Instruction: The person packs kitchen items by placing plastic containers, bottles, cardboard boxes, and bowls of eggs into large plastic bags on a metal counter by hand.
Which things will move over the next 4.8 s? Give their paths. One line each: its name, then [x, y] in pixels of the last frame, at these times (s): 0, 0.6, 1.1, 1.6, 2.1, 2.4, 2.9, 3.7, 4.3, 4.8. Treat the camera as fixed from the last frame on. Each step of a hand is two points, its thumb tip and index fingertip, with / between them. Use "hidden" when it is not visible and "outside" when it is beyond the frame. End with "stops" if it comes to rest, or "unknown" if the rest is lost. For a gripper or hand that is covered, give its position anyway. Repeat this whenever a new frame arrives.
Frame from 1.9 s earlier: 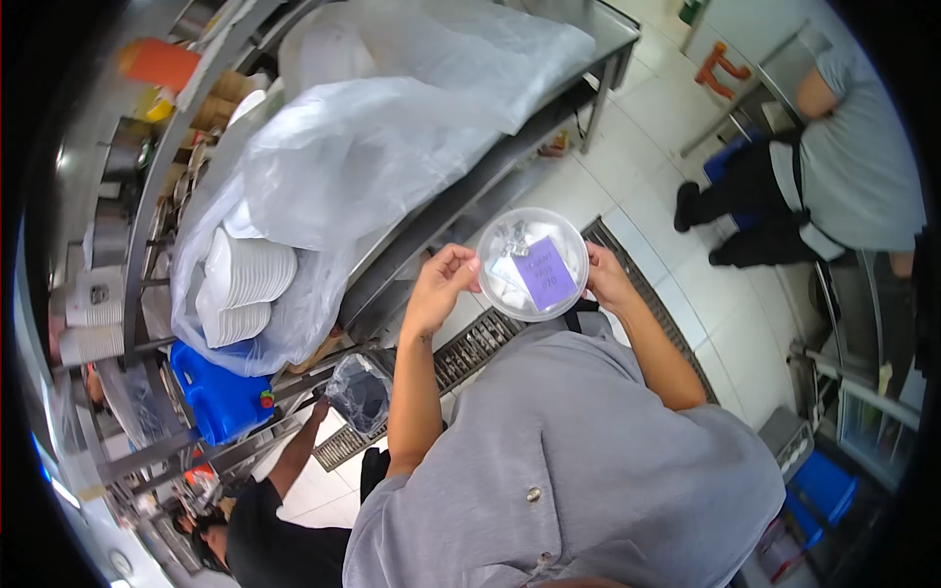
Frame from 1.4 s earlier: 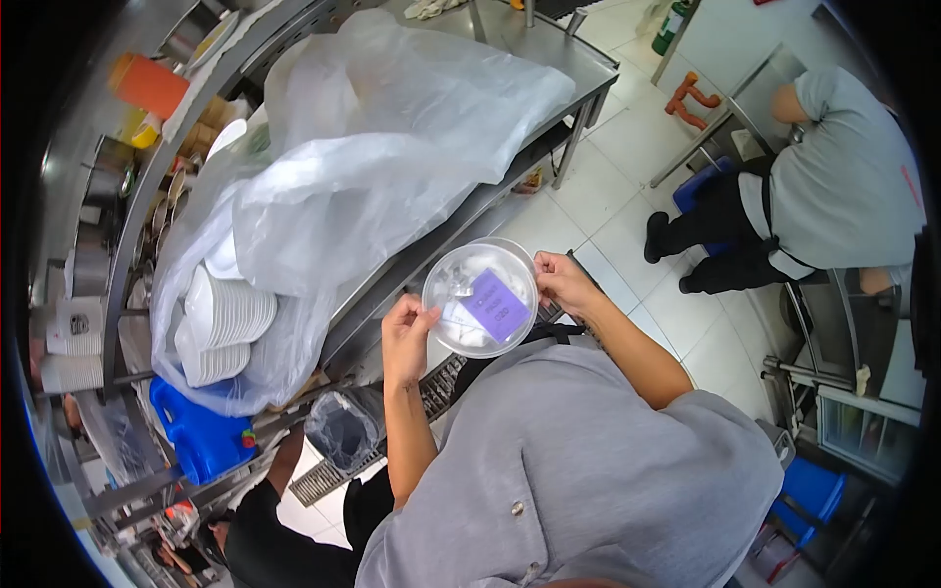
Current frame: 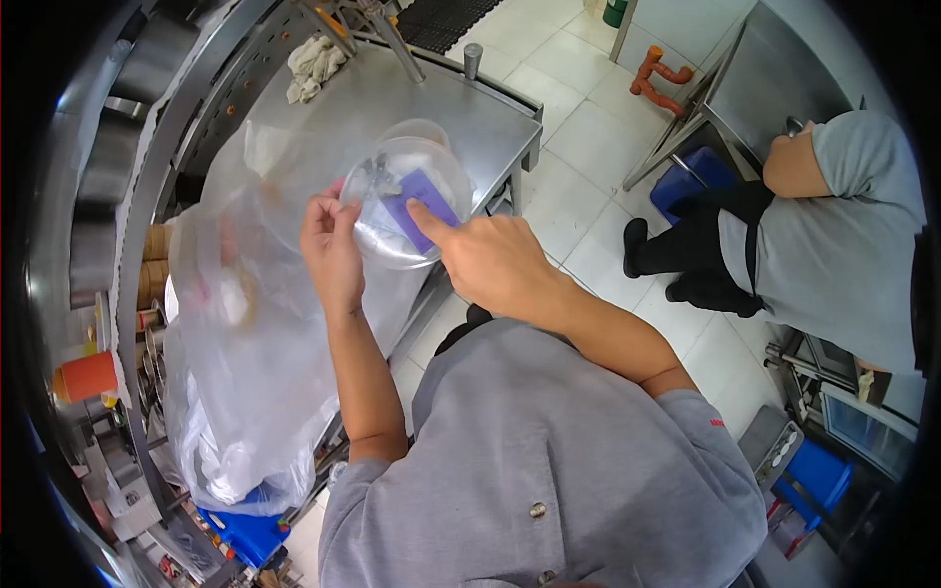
clear lidded tub with purple label: [404, 203] [391, 168] [379, 174] [369, 181] [372, 167] [376, 174] [395, 273] [430, 339] [432, 337] [423, 339]
left hand: [351, 202]/[344, 215] [353, 183]/[338, 201] [335, 184]/[322, 203] [330, 188]/[318, 206] [318, 165]/[316, 176] [326, 168]/[318, 181] [368, 238]/[351, 233] [378, 266]/[432, 273] [383, 254]/[439, 268] [416, 262]/[442, 277]
right hand: [458, 254]/[423, 206] [419, 237]/[392, 175] [412, 241]/[383, 188] [390, 236]/[368, 192] [399, 243]/[373, 208] [430, 301]/[423, 283] [437, 252]/[435, 234] [460, 298]/[452, 286] [452, 295]/[448, 284] [466, 337]/[449, 327]

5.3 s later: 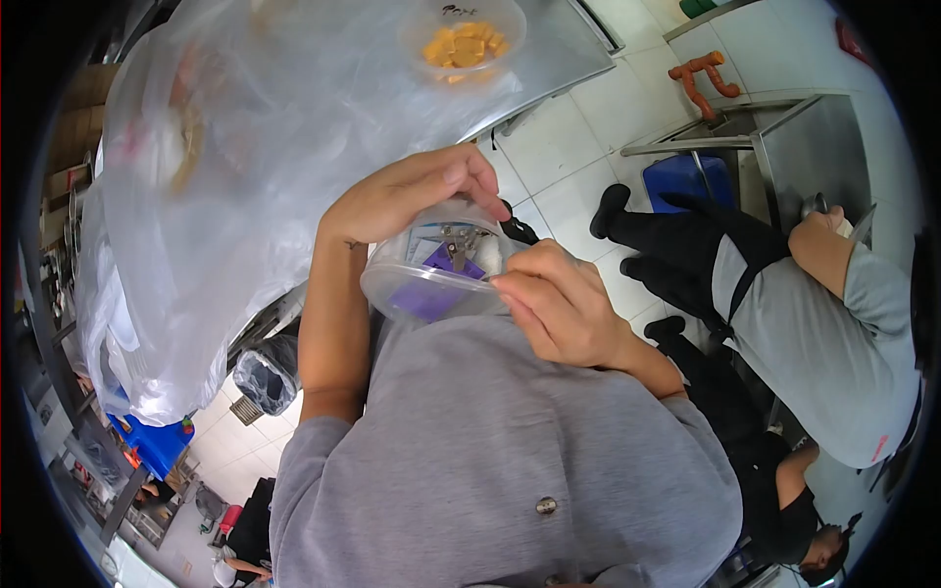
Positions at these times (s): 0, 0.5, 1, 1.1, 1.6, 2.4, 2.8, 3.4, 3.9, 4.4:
clear lidded tub with purple label: [444, 260] [448, 244] [480, 225] [468, 247] [502, 256] [518, 266] [541, 164] outside [448, 6] [461, 1]
clear tub of orange food pieces: [465, 41] [465, 41] [465, 41] [465, 41] [465, 41] [465, 41] [465, 41] [465, 41] [460, 57] [475, 67]
left hand: [465, 166]/[492, 192] [446, 189]/[462, 140] [444, 258]/[430, 161] [442, 250]/[417, 183] [393, 261]/[420, 239] [374, 377]/[369, 366] [307, 356]/[298, 348] [370, 4]/[379, 20] outside [285, 292]/[281, 248]
right hand: [514, 293]/[506, 283] [498, 241]/[487, 177] [536, 228]/[527, 154] [533, 264]/[506, 187] [555, 248]/[532, 227] [526, 275]/[541, 271] [603, 199]/[575, 164] outside/[533, 9] [506, 39]/[523, 40] [524, 50]/[540, 57]

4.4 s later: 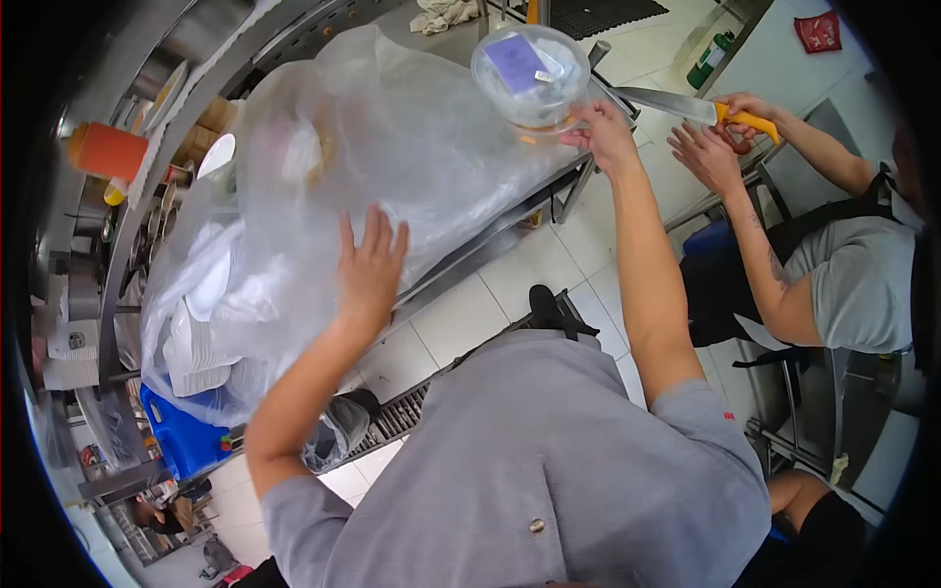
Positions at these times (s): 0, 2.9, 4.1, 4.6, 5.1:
clear lidded tub with purple label: [531, 75] [380, 48] hidden hidden hidden
clear tub of orange food pieces: [541, 126] [383, 71] hidden hidden hidden
large translucent plastic bag: [375, 169] [385, 129] hidden [472, 127] [407, 155]
left hand: [397, 268]/[407, 223] outside unknown
right hand: [572, 104]/[582, 111] [387, 68]/[394, 58] unknown

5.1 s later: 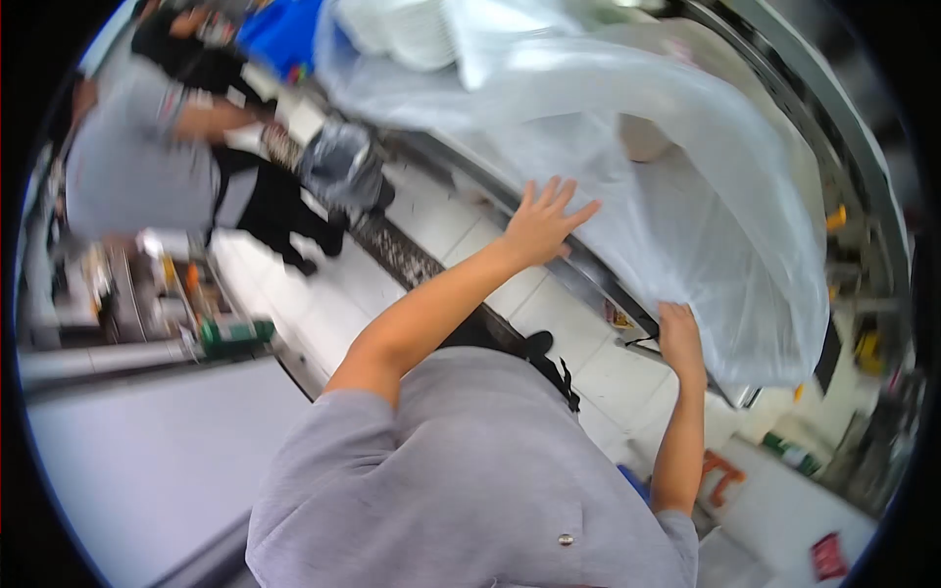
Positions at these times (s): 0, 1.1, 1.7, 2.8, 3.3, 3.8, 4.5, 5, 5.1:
large translucent plastic bag: [676, 198] [647, 164] stops
pitcher with orange lid: hidden hidden hidden hidden hidden [608, 75] [479, 167] [461, 239] [588, 242]
left hand: [572, 233]/[587, 200] [427, 374]/[414, 365] [422, 361]/[411, 358] [421, 337]/[412, 336] unknown
right hand: [660, 321]/[659, 307] [494, 348]/[503, 341] [490, 345]/[495, 340] [499, 151]/[501, 145] unknown

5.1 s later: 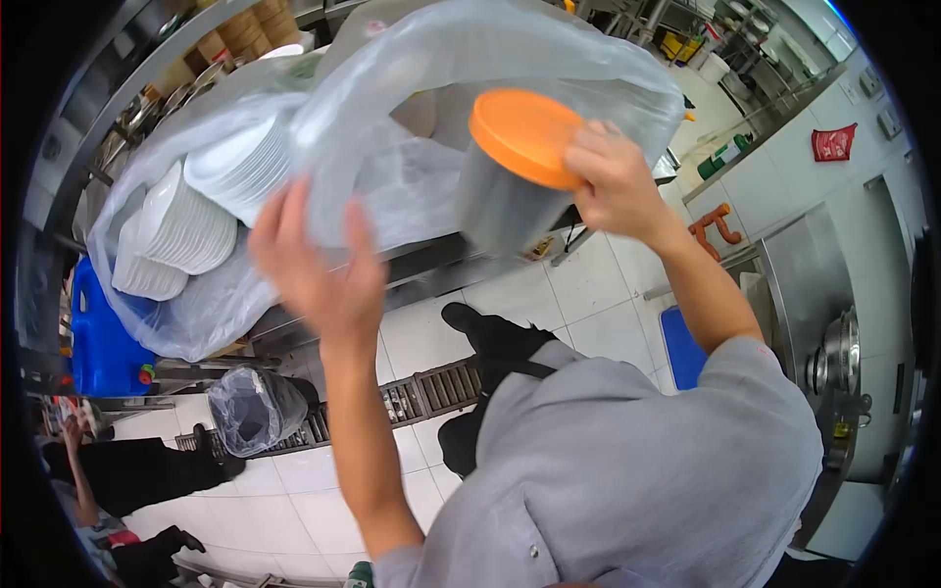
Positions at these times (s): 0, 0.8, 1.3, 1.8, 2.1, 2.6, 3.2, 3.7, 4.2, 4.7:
large translucent plastic bag: [456, 118] [488, 91] [500, 62] [492, 72] [503, 96] [403, 139] stops
pitcher with orange lid: [518, 169] [538, 34] [547, 24] [538, 23] [539, 29] [541, 39] stops
dark sauce bottle with red cap: [298, 154] [298, 154] [298, 154] [298, 154] [298, 154] [298, 154] [298, 154] [292, 165] [310, 319] [447, 244]
left hand: [352, 207]/[311, 183] outside outside outside outside [367, 455]/[369, 453] [410, 399]/[411, 397] [400, 391]/[403, 393] [409, 447]/[408, 447] [245, 316]/[228, 298]
right hand: [588, 186]/[582, 178] [545, 37]/[525, 15] [543, 28]/[534, 12] [530, 33]/[527, 19] [532, 44]/[534, 39] [405, 384]/[396, 383] [297, 258]/[288, 255] [299, 202]/[276, 204] [320, 323]/[299, 319] [436, 256]/[427, 181]

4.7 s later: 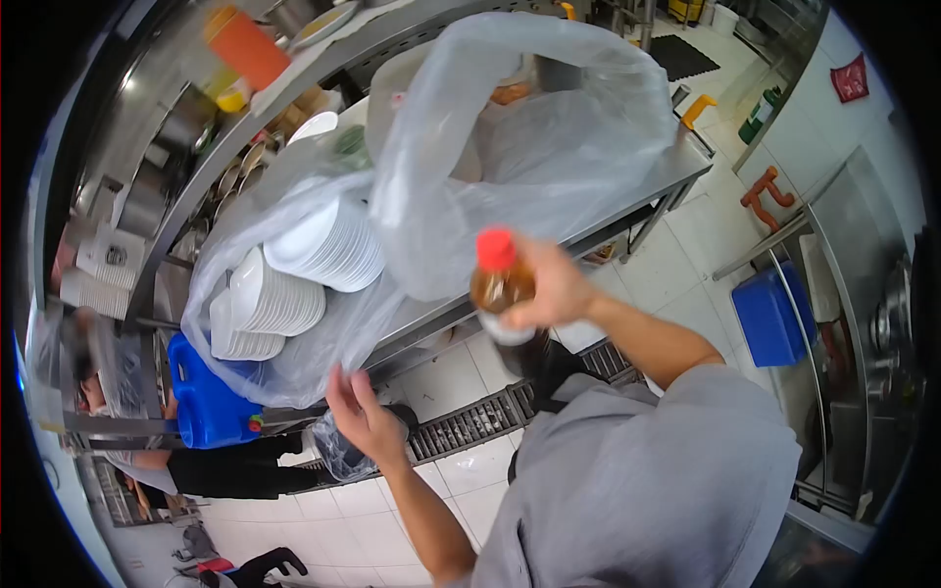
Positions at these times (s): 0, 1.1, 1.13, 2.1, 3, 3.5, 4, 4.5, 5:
large translucent plastic bag: [515, 147] [503, 109] [504, 108] [483, 172] [483, 172] [483, 172] hidden hidden hidden
dark sauce bottle with red cap: [509, 306] hidden hidden [455, 389] [342, 331] [343, 323] [345, 287] [347, 252] [347, 252]
crumpled cardboard box with fragile sticker: [303, 400] [303, 400] [303, 400] [303, 400] [303, 400] [303, 400] [303, 400] [314, 373] [315, 368]
left hand: [359, 378]/[341, 366] [415, 62]/[407, 41] [414, 62]/[406, 41] [533, 453]/[527, 458] [546, 460]/[545, 462] [518, 454]/[515, 455] [322, 404]/[320, 407] [299, 395]/[299, 390] [304, 393]/[307, 386]
right hand: [501, 318]/[483, 260] [441, 91]/[446, 74] [441, 91]/[447, 74] [437, 376]/[421, 355] [321, 334]/[311, 315] [336, 332]/[332, 312] [354, 278]/[355, 261] [308, 358]/[313, 341] [324, 351]/[326, 339]

